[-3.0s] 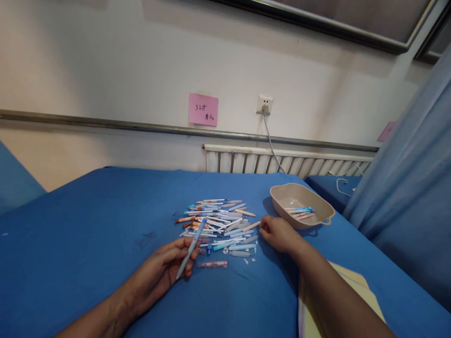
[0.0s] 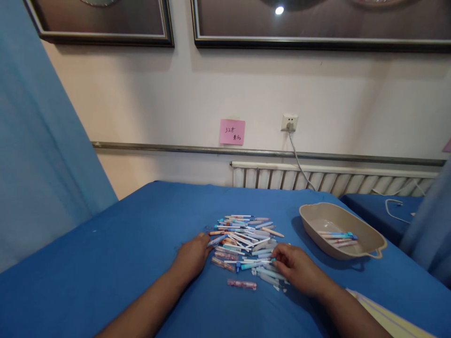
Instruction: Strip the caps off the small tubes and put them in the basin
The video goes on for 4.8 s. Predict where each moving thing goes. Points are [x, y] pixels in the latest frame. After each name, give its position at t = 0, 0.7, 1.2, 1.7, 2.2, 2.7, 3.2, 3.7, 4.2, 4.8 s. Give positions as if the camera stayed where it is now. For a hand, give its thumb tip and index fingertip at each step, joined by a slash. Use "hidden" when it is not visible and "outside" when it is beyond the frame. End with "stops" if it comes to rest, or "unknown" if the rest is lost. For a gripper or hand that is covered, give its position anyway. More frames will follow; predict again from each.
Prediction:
blue-gray pen tube: [214, 241] [216, 244] [215, 239] [212, 237] [242, 249] [251, 265] [253, 267] [252, 269] [252, 271] [255, 272]
left hand: [213, 247]/[212, 246] [217, 248]/[219, 243] [217, 243]/[218, 240] [224, 243]/[218, 251] [257, 262]/[251, 271] [253, 269]/[253, 284] [254, 273]/[260, 283] [252, 272]/[257, 288] [252, 274]/[257, 290] [254, 277]/[257, 293]
right hand: [276, 263]/[274, 263] [279, 262]/[276, 262] [276, 256]/[275, 254] [271, 255]/[268, 256] [259, 271]/[252, 271] [269, 250]/[271, 259] [267, 256]/[268, 265] [268, 259]/[268, 268] [265, 262]/[265, 271] [271, 254]/[261, 256]

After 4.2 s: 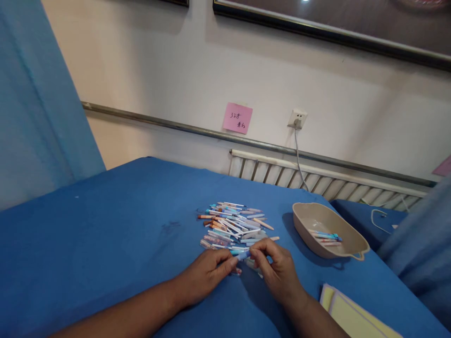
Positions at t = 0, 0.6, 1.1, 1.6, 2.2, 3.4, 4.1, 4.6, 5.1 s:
small teal cap: hidden hidden [264, 250] [264, 246] [265, 234] [262, 235] [263, 236] [255, 245] [255, 246]
right hand: [254, 251]/[252, 259] [261, 243]/[250, 244] [275, 255]/[277, 257] [266, 251]/[264, 248] [266, 234]/[263, 232] [262, 237]/[258, 233] [264, 238]/[260, 233] [254, 248]/[253, 243] [246, 261]/[247, 242]

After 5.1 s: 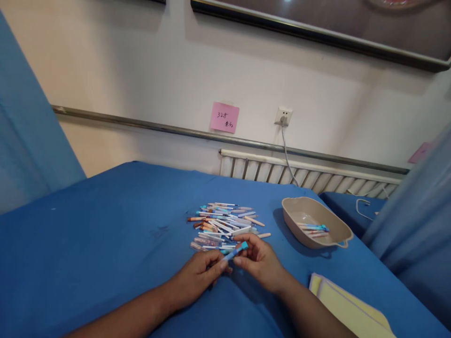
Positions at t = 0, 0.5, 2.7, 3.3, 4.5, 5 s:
blue-gray pen tube: [231, 255] [247, 227] hidden hidden hidden hidden
small teal cap: [244, 246] [260, 216] hidden hidden hidden hidden
left hand: [230, 261]/[229, 274] [252, 234]/[246, 241] [322, 209]/[319, 209] [191, 227]/[191, 228] [208, 250]/[210, 257] [208, 251]/[211, 258]
right hand: [234, 261]/[236, 243] [236, 252]/[231, 248] [234, 248]/[228, 241] [253, 232]/[249, 232] [256, 240]/[252, 238] [252, 249]/[250, 253]

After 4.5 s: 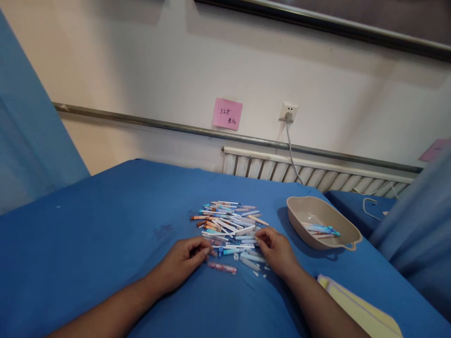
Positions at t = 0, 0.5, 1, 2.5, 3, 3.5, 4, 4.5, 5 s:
thin white pen refill: hidden [239, 244] [238, 248] [247, 239] [271, 208] [289, 208] [274, 204] [252, 223] [258, 218]
pale blue pen barrel: hidden hidden hidden hidden hidden hidden hidden [246, 251] [240, 237]
left hand: [211, 251]/[213, 257] [211, 251]/[214, 258] [212, 252]/[214, 260] [214, 252]/[214, 260] [221, 256]/[226, 257] [257, 270]/[261, 264] [251, 270]/[250, 260] [247, 256]/[247, 254] [243, 239]/[243, 240]
right hand: [260, 240]/[256, 238] [256, 249]/[253, 253] [254, 251]/[252, 254] [260, 251]/[254, 250] [271, 220]/[267, 227] [286, 215]/[282, 222] [282, 218]/[277, 218] [261, 226]/[259, 231] [273, 220]/[270, 226]

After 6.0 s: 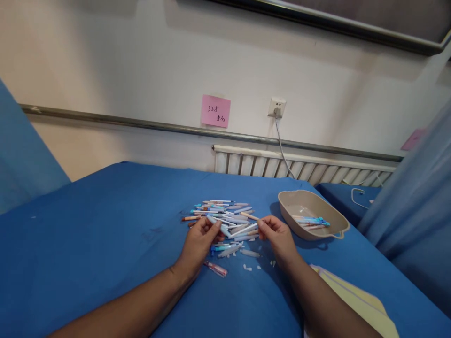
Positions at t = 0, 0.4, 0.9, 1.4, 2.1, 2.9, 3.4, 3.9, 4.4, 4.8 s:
thin white pen refill: [246, 229] [256, 235] [243, 235] [253, 223] [242, 233] hidden hidden [254, 235] [268, 224] [270, 222]
pale blue pen barrel: [218, 226] [206, 216] [204, 214] [190, 208] [216, 229] [232, 248] [233, 248] [234, 249] [250, 230] [251, 229]
left hand: [224, 223]/[220, 228] [213, 214]/[210, 222] [209, 211]/[206, 217] [200, 206]/[195, 205] [228, 229]/[222, 226] [243, 252]/[234, 236] [237, 250]/[236, 246] [238, 252]/[237, 252] [216, 233]/[224, 231] [206, 237]/[211, 243]
right hand: [258, 222]/[259, 228] [262, 220]/[264, 225] [245, 243]/[246, 250] [256, 228]/[254, 229] [249, 234]/[249, 239] [241, 237]/[237, 246] [241, 239]/[245, 249] [248, 236]/[248, 242] [262, 222]/[263, 229] [263, 220]/[264, 227]

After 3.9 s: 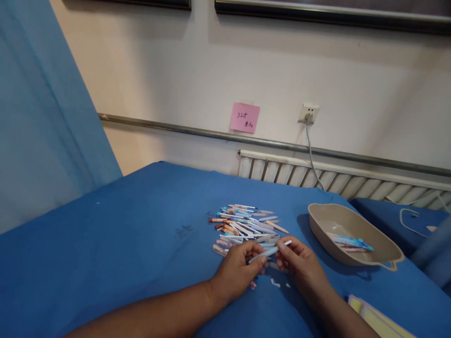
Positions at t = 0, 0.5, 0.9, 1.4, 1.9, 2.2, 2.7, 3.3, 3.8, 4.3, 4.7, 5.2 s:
thin white pen refill: [285, 243] [301, 234] [302, 232] [301, 231] [301, 232] [299, 232] [299, 233] [290, 236] [287, 234] [287, 233] [291, 229] [287, 241]
pale blue pen barrel: [264, 254] [280, 237] [281, 236] [280, 236] [280, 238] [279, 238] [278, 239] [272, 246] [271, 240] [272, 239] [264, 231] [259, 271]
left hand: [268, 259]/[266, 258] [245, 235]/[252, 234] [234, 238]/[238, 244] [236, 228]/[238, 230] [233, 231]/[233, 235] [232, 228]/[231, 232] [243, 227]/[244, 228] [268, 257]/[263, 258] [266, 250]/[261, 251] [266, 250]/[261, 252] [258, 238]/[253, 240] [254, 272]/[252, 271]
right hand: [280, 244]/[278, 250] [295, 231]/[294, 239] [295, 229]/[295, 236] [297, 228]/[294, 237] [294, 229]/[292, 237] [293, 229]/[291, 237] [292, 230]/[290, 238] [287, 234]/[283, 241] [289, 231]/[287, 241] [288, 231]/[286, 239] [307, 223]/[302, 233] [299, 224]/[297, 237]

